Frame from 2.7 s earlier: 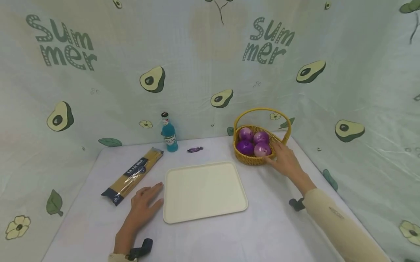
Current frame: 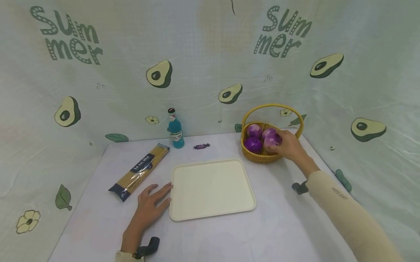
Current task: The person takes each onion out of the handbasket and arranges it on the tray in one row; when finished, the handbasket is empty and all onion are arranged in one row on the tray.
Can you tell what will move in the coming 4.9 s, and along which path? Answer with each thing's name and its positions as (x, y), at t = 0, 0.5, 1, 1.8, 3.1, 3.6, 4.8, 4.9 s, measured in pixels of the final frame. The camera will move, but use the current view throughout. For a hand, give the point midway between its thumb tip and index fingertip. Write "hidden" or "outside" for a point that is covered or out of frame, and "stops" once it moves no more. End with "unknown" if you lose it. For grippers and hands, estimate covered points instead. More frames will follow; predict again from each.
pale purple onion: (272, 143) (271, 141) (266, 145) (250, 151) (227, 157) (222, 158) (210, 162) (209, 162)
right hand: (275, 140) (274, 140) (269, 143) (251, 151) (226, 157) (222, 158) (208, 162) (207, 163)

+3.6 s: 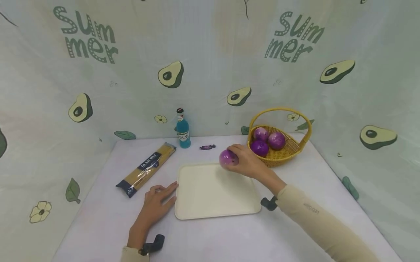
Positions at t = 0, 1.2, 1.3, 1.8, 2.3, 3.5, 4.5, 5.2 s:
pale purple onion: (229, 159) (217, 163) (216, 163) (208, 166) (200, 166) (185, 168) stops
right hand: (229, 159) (215, 163) (214, 164) (205, 166) (198, 166) (183, 168) (183, 167) (214, 158)

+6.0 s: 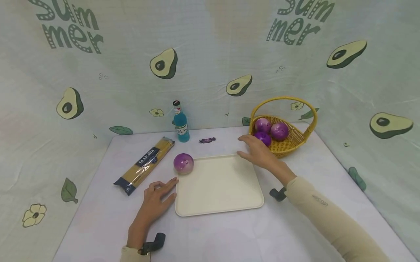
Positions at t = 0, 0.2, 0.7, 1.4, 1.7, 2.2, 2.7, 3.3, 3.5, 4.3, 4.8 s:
right hand: (239, 147) (243, 146) (252, 143) (261, 141) (264, 140) (267, 139) unknown

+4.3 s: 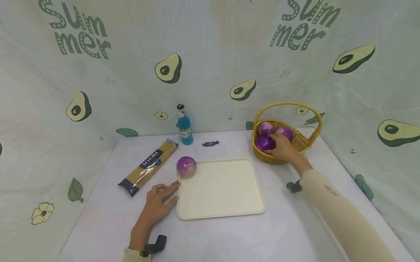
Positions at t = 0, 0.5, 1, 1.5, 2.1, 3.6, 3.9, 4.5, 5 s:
dark purple onion: (265, 144) (269, 142) (271, 142) (272, 139) (271, 138) (262, 142) (260, 142) (253, 144) (250, 146)
right hand: (270, 143) (274, 142) (276, 141) (278, 139) (277, 139) (267, 143) (265, 143) (258, 146) (255, 147)

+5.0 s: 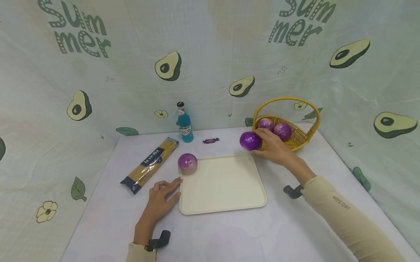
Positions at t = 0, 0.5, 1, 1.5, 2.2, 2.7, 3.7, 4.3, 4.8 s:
dark purple onion: (250, 141) (246, 143) (241, 145) (236, 146) (230, 149) (227, 152) (221, 156) (217, 157) (214, 158)
right hand: (255, 142) (250, 144) (245, 146) (240, 148) (233, 151) (231, 154) (223, 158) (220, 158) (216, 159)

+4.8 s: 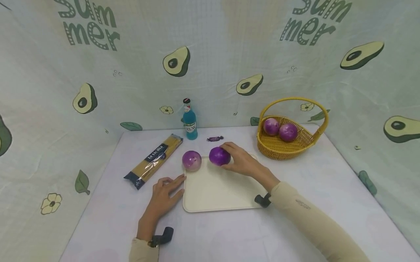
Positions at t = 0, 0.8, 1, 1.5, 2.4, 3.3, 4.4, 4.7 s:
dark purple onion: (220, 156) (215, 159) (215, 159) (212, 161) stops
right hand: (222, 158) (217, 160) (217, 161) (214, 163) (213, 162) (215, 160) (250, 148) (258, 146)

